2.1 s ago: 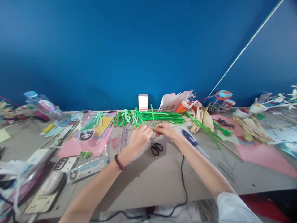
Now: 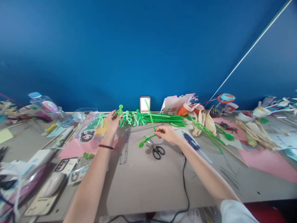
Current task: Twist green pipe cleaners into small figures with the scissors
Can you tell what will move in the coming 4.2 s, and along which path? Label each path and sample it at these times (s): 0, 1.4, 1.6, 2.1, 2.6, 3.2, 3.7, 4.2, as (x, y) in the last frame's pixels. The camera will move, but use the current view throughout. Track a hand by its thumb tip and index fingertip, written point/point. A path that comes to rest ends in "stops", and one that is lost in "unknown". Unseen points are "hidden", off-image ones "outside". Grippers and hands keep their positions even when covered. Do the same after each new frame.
small green pipe cleaner figure: (119, 113) (123, 118) (124, 118) (122, 118) (121, 120) (119, 122) stops
left hand: (127, 115)/(123, 110) (131, 116)/(129, 117) (130, 116)/(128, 117) (125, 115)/(127, 114) (126, 118)/(126, 115) (122, 110)/(126, 105) unknown

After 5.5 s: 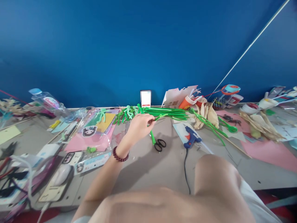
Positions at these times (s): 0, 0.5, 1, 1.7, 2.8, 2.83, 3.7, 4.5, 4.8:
green pipe cleaner figure with long stem: (154, 123) (154, 123) (152, 123) (149, 124) (154, 122) (154, 122) (151, 118) (152, 129) (152, 128)
left hand: (160, 122)/(161, 123) (161, 121)/(162, 123) (159, 120)/(160, 122) (159, 117)/(158, 120) (159, 121)/(160, 123) (160, 121)/(160, 123) (158, 118)/(158, 121) (154, 127)/(161, 132) (161, 124)/(162, 130)

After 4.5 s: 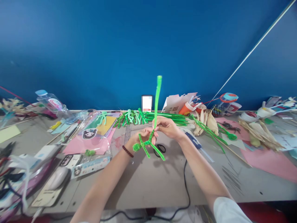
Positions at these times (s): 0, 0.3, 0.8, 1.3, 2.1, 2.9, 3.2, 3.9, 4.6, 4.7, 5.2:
green pipe cleaner figure with long stem: (152, 133) (152, 132) (151, 130) (153, 130) (156, 133) (153, 124) (155, 129) (155, 130) (153, 130) (154, 131) (154, 132)
left hand: (154, 131)/(161, 137) (161, 129)/(162, 134) (162, 128)/(159, 132) (162, 128)/(164, 133) (166, 128)/(165, 136) (161, 129)/(161, 134) unknown
right hand: (161, 128)/(162, 130) (161, 126)/(163, 127) (160, 123)/(161, 126) (162, 125)/(163, 126) (166, 124)/(167, 126) (161, 124)/(162, 126) (163, 123)/(165, 123) (163, 122)/(164, 123) (162, 125)/(162, 127) (162, 125)/(163, 126) (164, 124)/(165, 124)

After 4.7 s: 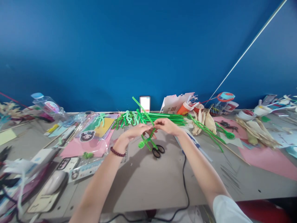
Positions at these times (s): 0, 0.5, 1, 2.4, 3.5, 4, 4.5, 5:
green pipe cleaner figure with long stem: (152, 132) (152, 133) (152, 125) (151, 135) (155, 135) (150, 122) (154, 133) (154, 134)
left hand: (160, 126)/(163, 134) (162, 129)/(163, 135) (157, 129)/(157, 132) (162, 128)/(160, 135) (165, 128)/(165, 134) (157, 130)/(158, 131) (161, 125)/(166, 132) (165, 130)/(164, 136)

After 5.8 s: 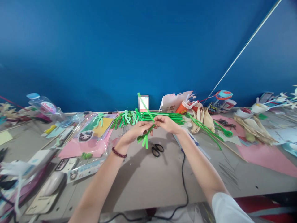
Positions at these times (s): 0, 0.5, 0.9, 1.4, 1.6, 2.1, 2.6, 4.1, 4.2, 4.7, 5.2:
left hand: (160, 123)/(161, 133) (162, 126)/(161, 133) (158, 126)/(157, 132) (160, 123)/(164, 131) (162, 126)/(165, 130) (160, 126)/(159, 131) (161, 125)/(158, 135) (163, 123)/(160, 130) (163, 124)/(160, 129) (161, 124)/(161, 126) (161, 127)/(163, 127)

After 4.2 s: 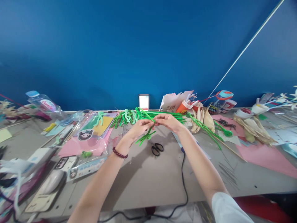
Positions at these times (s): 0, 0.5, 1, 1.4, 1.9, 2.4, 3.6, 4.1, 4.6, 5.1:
green pipe cleaner figure with long stem: (149, 130) (149, 124) (151, 132) (151, 132) (151, 129) (151, 129) (147, 128) (153, 121) (148, 131) (143, 126)
left hand: (163, 123)/(160, 129) (161, 123)/(161, 125) (161, 126)/(163, 126) (162, 125)/(161, 125) (160, 123)/(159, 123) (159, 120)/(155, 121) (159, 120)/(159, 124) (157, 124)/(158, 129) (161, 123)/(162, 126) (150, 115)/(150, 117)
right hand: (162, 120)/(160, 119) (161, 121)/(161, 121) (162, 121)/(162, 121) (162, 120)/(160, 120) (159, 122)/(158, 119) (159, 119)/(158, 118) (161, 119)/(156, 119) (159, 121)/(161, 125) (160, 118)/(161, 122) (159, 124)/(155, 125)

